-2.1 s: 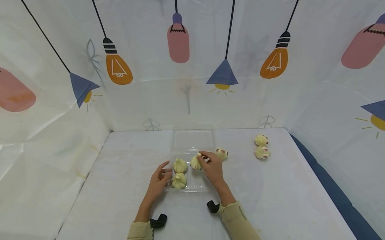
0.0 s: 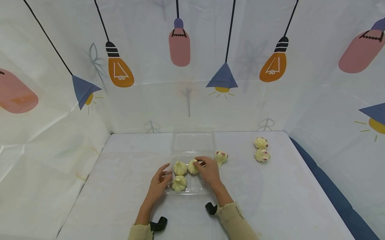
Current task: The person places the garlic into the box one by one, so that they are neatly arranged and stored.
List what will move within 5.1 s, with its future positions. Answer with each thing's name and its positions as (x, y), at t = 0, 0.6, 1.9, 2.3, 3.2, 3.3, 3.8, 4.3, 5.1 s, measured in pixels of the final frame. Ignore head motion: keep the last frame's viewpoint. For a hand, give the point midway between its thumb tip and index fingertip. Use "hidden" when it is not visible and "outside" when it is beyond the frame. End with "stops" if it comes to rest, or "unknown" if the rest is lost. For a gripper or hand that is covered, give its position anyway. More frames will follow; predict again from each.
right hand: (194, 163) (194, 162) (196, 163) (197, 162) (202, 166) (202, 167) (195, 166) (192, 167) (202, 163)

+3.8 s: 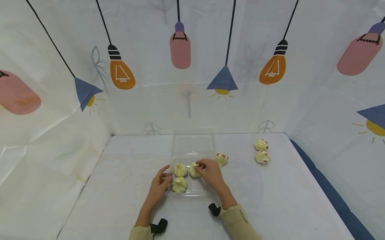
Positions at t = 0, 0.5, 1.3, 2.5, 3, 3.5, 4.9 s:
right hand: (195, 168) (193, 168) (203, 164) (225, 166) (223, 169) (222, 169) (228, 166)

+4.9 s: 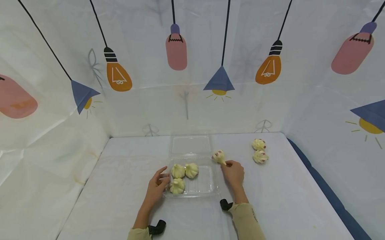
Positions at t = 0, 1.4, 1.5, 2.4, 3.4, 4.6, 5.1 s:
white garlic bulb: (218, 157) (212, 166) (211, 167) (198, 175) (193, 182) (191, 185) (191, 185)
right hand: (226, 166) (216, 160) (214, 161) (200, 170) (193, 176) (190, 180) (189, 182)

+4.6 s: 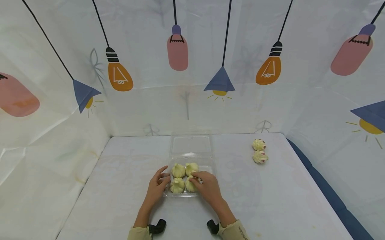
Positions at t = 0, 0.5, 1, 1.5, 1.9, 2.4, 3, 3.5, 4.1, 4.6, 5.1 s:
right hand: (190, 180) (189, 181) (189, 181) (189, 182) (190, 181) (190, 180) (191, 181) (192, 180) (202, 174) (214, 167) (234, 167)

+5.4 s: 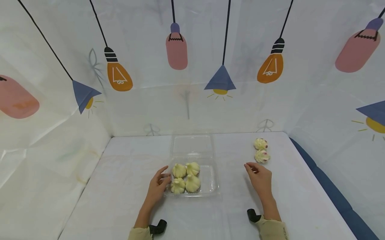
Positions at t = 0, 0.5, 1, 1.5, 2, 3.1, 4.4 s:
white garlic bulb: (262, 157) (262, 157) (262, 157) (261, 157) (260, 156) (248, 158) (238, 160)
right hand: (248, 167) (268, 162) (273, 156) (270, 155) (267, 156) (249, 159) (243, 154)

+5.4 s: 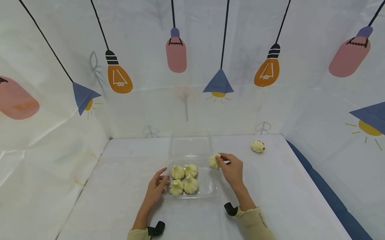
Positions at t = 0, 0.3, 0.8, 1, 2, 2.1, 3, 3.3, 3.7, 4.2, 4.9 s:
white garlic bulb: (215, 162) (210, 164) (206, 167) (205, 167) (204, 169) stops
right hand: (218, 157) (212, 160) (208, 162) stops

